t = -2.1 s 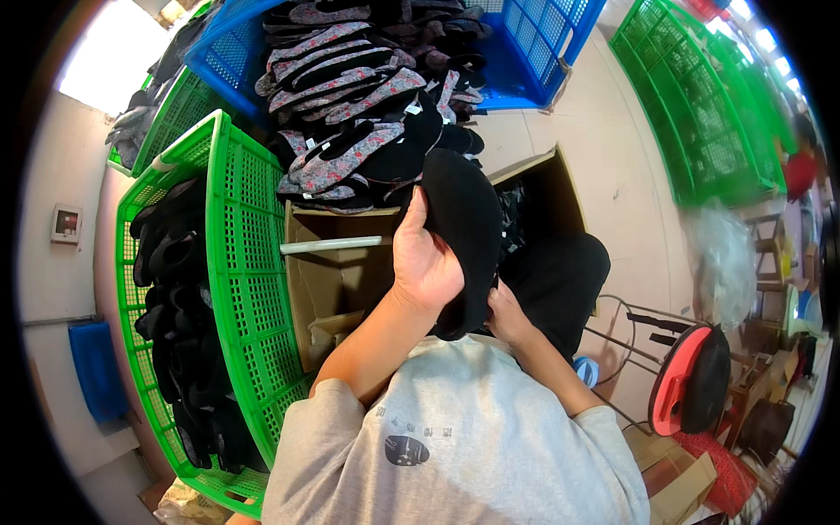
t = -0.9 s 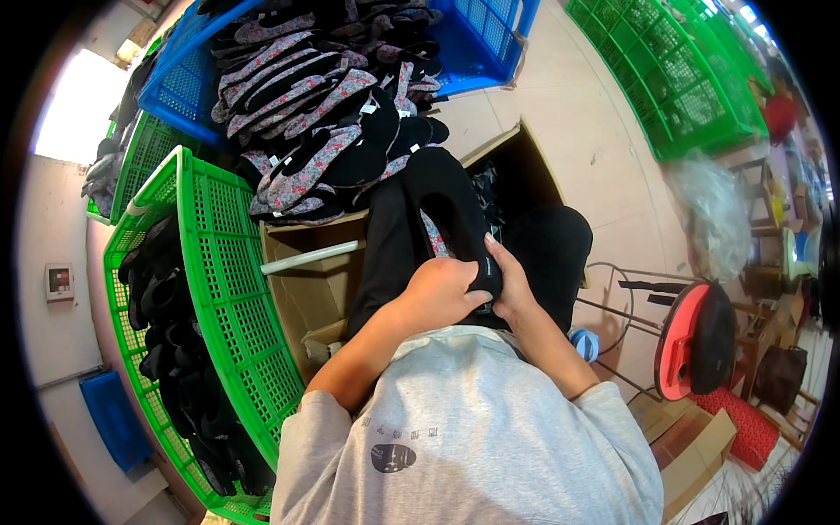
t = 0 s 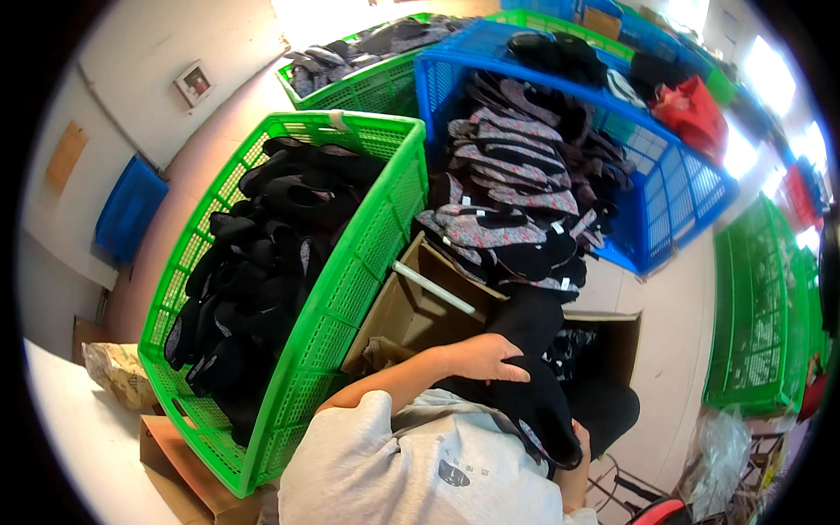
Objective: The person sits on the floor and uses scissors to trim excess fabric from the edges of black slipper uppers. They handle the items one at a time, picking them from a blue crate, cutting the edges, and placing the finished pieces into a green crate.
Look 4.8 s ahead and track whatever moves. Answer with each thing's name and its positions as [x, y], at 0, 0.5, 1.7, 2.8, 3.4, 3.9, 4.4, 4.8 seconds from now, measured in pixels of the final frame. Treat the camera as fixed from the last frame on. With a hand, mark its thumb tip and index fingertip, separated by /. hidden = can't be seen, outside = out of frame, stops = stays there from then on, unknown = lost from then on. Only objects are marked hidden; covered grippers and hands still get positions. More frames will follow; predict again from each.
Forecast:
black slipper with floral lining: [541, 409] [433, 258] hidden hidden hidden hidden hidden hidden
left hand: [525, 377]/[512, 370] [382, 271]/[391, 276] [321, 260]/[319, 263] [510, 331]/[508, 330] [497, 349]/[498, 347] [491, 347]/[492, 345] [500, 350]/[506, 350] [494, 351]/[501, 353]
right hand: [579, 423]/[555, 422] [569, 389]/[561, 381] [555, 392]/[550, 386] stops

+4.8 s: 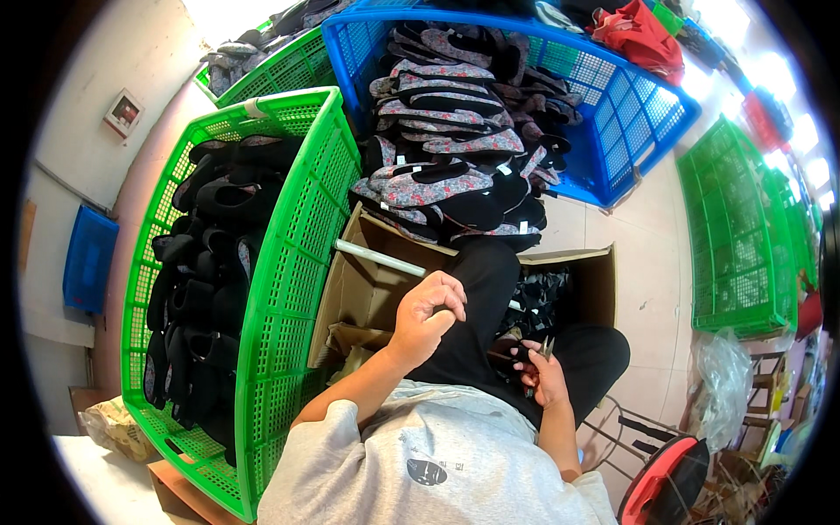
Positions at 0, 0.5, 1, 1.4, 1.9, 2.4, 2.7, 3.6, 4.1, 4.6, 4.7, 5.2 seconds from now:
inside-out floral slipper with black sole: [427, 181] [427, 181] [427, 181] [427, 181] [427, 181] [428, 182] [422, 185] [478, 337] [497, 342] [499, 356] stops
small dark thread scissors: [545, 354] [545, 354] [544, 353] [544, 354] [544, 354] [544, 353] [542, 352] [549, 351] [536, 342] [539, 340] [537, 340] [544, 348]
left hand: [450, 317]/[458, 319] [452, 318]/[455, 321] [462, 312]/[466, 312] [464, 313]/[464, 311] [410, 217]/[405, 205] [399, 192]/[384, 185] [395, 200]/[382, 191] [396, 346]/[416, 313] [430, 328]/[451, 299] [486, 344]/[506, 328] stops

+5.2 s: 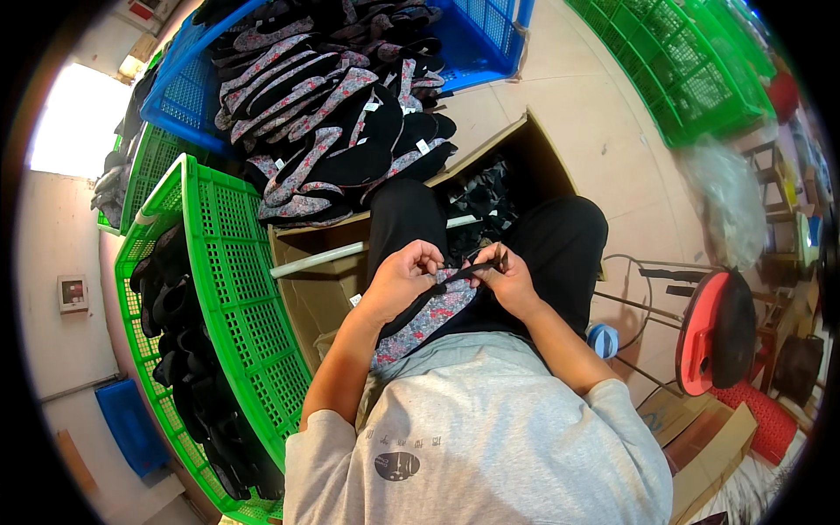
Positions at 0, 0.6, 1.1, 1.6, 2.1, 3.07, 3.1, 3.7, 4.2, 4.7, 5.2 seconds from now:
inside-out floral slipper with black sole: [420, 319] [412, 321] [417, 318] [417, 317] [412, 319] [409, 317] [409, 317] [410, 314] [413, 314] [416, 316] [402, 308]
small dark thread scissors: [499, 260] [507, 233] [525, 234] [489, 274] [478, 274] [473, 267] stops
left hand: [434, 284]/[442, 262] [433, 287]/[459, 276] [469, 265]/[467, 262] [469, 248]/[469, 251] [470, 245]/[468, 247] [474, 246]/[472, 248] [475, 246]/[473, 248] [475, 246]/[473, 248] [475, 242]/[474, 244] [436, 252]/[431, 253] [439, 279]/[434, 274]
right hand: [475, 267]/[477, 266] [481, 242]/[482, 238] [499, 242]/[497, 237] [499, 274]/[488, 283] [482, 269]/[480, 280] [477, 261]/[478, 272] [477, 261]/[479, 272] [478, 262]/[480, 272] stops

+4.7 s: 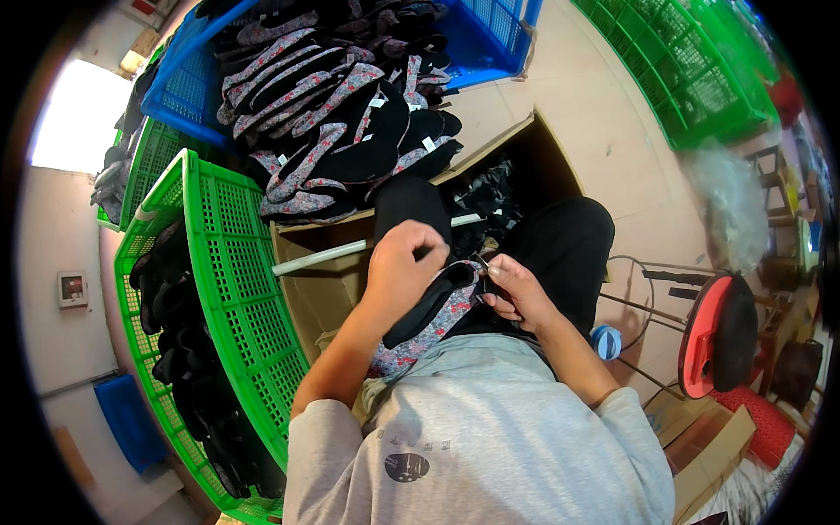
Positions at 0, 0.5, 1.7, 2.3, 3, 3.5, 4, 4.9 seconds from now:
inside-out floral slipper with black sole: [425, 319] [411, 312] [405, 319] [407, 321] [413, 320] [432, 324] [426, 328] [439, 310]
small dark thread scissors: [486, 268] [481, 271] [469, 279] [469, 281] [485, 272] [499, 267] [499, 270] [480, 282]
left hand: [444, 253]/[438, 254] [446, 280]/[441, 275] [453, 285]/[450, 285] [455, 286]/[454, 288] [445, 269]/[442, 268] [443, 268]/[458, 256] [470, 294]/[481, 286] [445, 262]/[452, 251]
right hand: [492, 266]/[486, 274] [489, 268]/[485, 276] [473, 281]/[486, 288] [473, 281]/[488, 287] [494, 268]/[489, 274] [509, 268]/[492, 264] [507, 268]/[492, 267] [466, 286]/[469, 272]

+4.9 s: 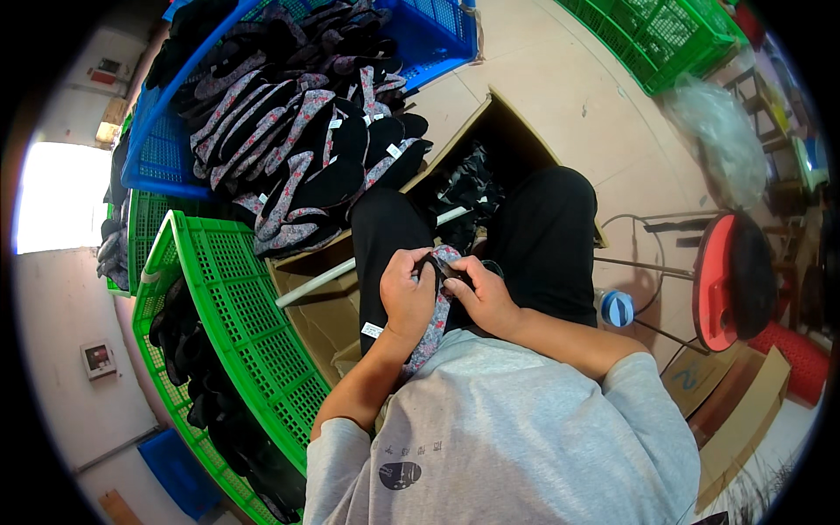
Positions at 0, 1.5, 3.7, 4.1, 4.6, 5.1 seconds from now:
inside-out floral slipper with black sole: [428, 312] [415, 284] [451, 328] [472, 319] [439, 281] [389, 274]
small dark thread scissors: [463, 277] [463, 230] [448, 256] [472, 242] [472, 243] [483, 244]
left hand: [425, 264]/[429, 252] [424, 243]/[411, 248] [434, 324]/[463, 300] [455, 309]/[482, 287] [423, 280]/[428, 242] [329, 291]/[339, 265]
right hand: [449, 284]/[451, 269] [441, 263]/[454, 206] [448, 286]/[440, 273] [469, 282]/[457, 261] [457, 254]/[448, 255] [461, 260]/[456, 251]

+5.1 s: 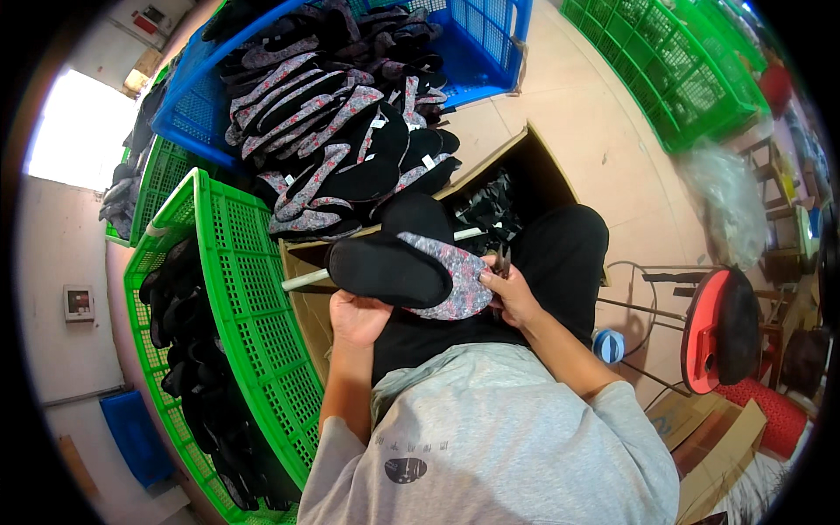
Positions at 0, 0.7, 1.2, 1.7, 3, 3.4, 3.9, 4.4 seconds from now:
inside-out floral slipper with black sole: [411, 274] [429, 297] [429, 301] [430, 304] [432, 313] stops
small dark thread scissors: [503, 262] [506, 287] [501, 288] [500, 285] [487, 272] [478, 294] stops
left hand: [351, 279]/[365, 256] [444, 285]/[446, 268] [457, 282]/[454, 280] [445, 268]/[444, 271] [459, 279]/[457, 277] [461, 276]/[460, 274] stops
right hand: [480, 274]/[475, 265] [476, 304]/[480, 287] [471, 309]/[475, 288] [478, 303]/[473, 287] [503, 264]/[492, 263] [488, 302]/[478, 292] stops

